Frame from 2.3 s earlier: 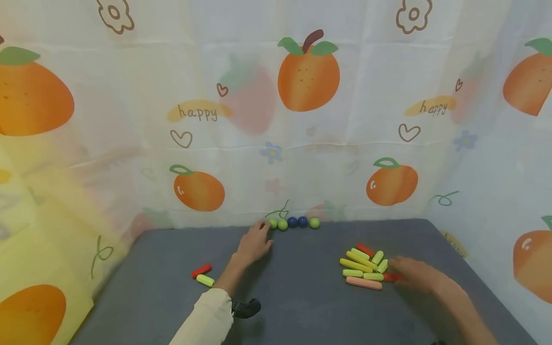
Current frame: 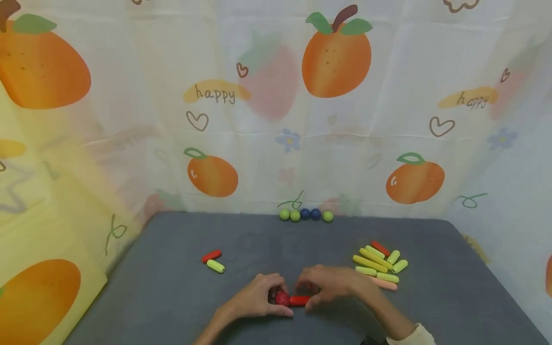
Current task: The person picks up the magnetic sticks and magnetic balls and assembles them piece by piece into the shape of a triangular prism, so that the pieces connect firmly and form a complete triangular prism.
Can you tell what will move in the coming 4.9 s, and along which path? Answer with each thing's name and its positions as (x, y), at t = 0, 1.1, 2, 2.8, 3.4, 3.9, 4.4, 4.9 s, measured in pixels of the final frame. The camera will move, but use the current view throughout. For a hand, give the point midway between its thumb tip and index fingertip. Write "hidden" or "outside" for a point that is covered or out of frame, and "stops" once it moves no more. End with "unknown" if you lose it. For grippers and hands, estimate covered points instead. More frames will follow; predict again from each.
green magnetic ball: (328, 216) (333, 258) (319, 296) stops
right hand: (296, 291) (322, 265) (307, 300) (310, 300) (311, 301) (312, 300) (311, 296) (357, 267)

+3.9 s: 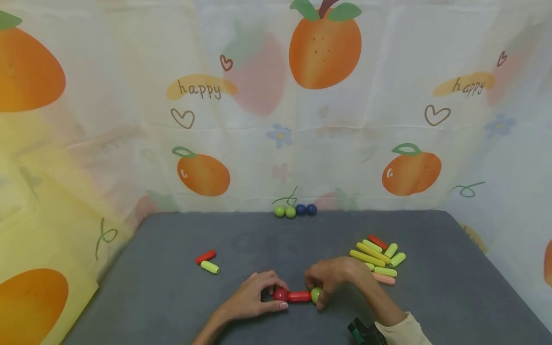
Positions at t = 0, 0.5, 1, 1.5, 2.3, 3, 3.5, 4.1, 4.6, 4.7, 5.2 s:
short lime magnetic stick: (386, 271) (386, 271) (386, 271) (386, 271) (386, 268) (318, 274) stops
blue magnetic ball: (311, 209) (311, 209) (311, 209) (311, 209) (311, 209) (311, 209) (311, 209) (310, 210) (316, 244) (316, 252) (313, 259)
right hand: (309, 298) (307, 294) (353, 264) (374, 274) (370, 273) (309, 270) (309, 265) (307, 214) (306, 249) (304, 257) (303, 265)

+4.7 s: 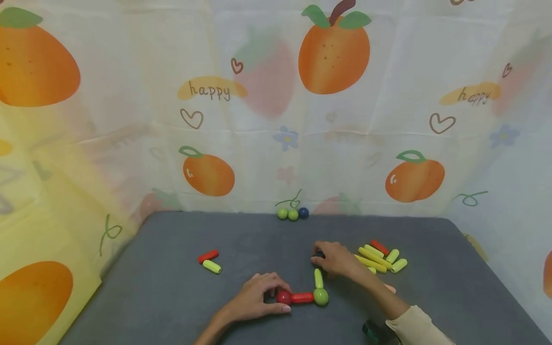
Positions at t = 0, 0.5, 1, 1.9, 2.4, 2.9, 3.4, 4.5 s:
blue magnetic ball: (318, 255) (315, 261) (316, 262) (316, 262) (316, 262) (316, 262) (299, 263) (299, 263)
short lime magnetic stick: (211, 266) (211, 266) (211, 266) (219, 270) (279, 276) (285, 276) (292, 278) (292, 279)
left hand: (287, 300) (286, 299) (286, 296) (219, 270) (277, 270) (280, 275) (287, 277) (286, 291)
right hand: (307, 259) (305, 267) (309, 277) (307, 298) (306, 298) (308, 284) (302, 288) (304, 291)

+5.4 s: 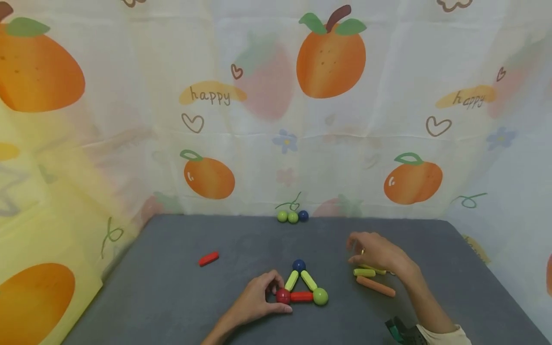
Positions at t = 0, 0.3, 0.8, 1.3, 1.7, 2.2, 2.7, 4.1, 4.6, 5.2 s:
short lime magnetic stick: (364, 272) (364, 272) (362, 272) (363, 270) (362, 269) (298, 282) (281, 287) stops
short lime magnetic stick: (398, 266) (398, 266) (398, 266) (398, 266) (398, 266) (398, 266) (398, 266) (398, 266) (391, 266) (383, 266)
right hand: (342, 258) (351, 271) (354, 276) (349, 273) (349, 276) (292, 281) (274, 289) unknown

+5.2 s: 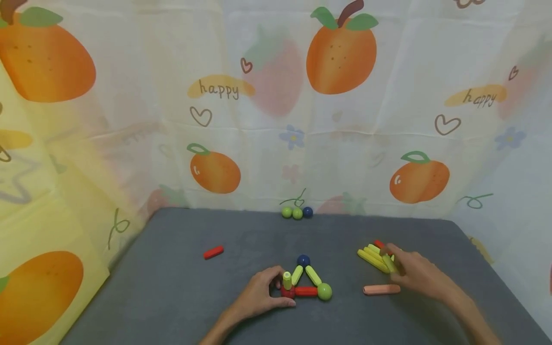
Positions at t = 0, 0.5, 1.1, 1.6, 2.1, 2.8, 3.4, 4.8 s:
short lime magnetic stick: (389, 264) (337, 276) (328, 281) (327, 282) stops
blue magnetic ball: (308, 212) (308, 212) (308, 212) (308, 212) (308, 212) (308, 218) (320, 234) (329, 273)
right hand: (378, 265) (328, 278) (318, 286) (315, 285) (308, 228) (307, 221) (310, 235) (316, 292)

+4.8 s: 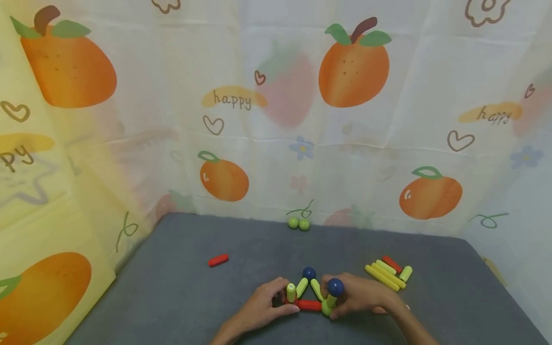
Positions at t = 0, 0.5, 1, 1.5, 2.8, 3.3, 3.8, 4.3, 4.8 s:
green magnetic ball: (293, 222) (293, 222) (285, 229) (277, 235) (292, 278) stops
left hand: (291, 301) (284, 292) (294, 223) (279, 233) (294, 279) (292, 300) stops
right hand: (322, 306) (322, 306) (322, 306) (323, 306) (321, 304) (337, 288) (380, 271) (385, 260) (382, 257)

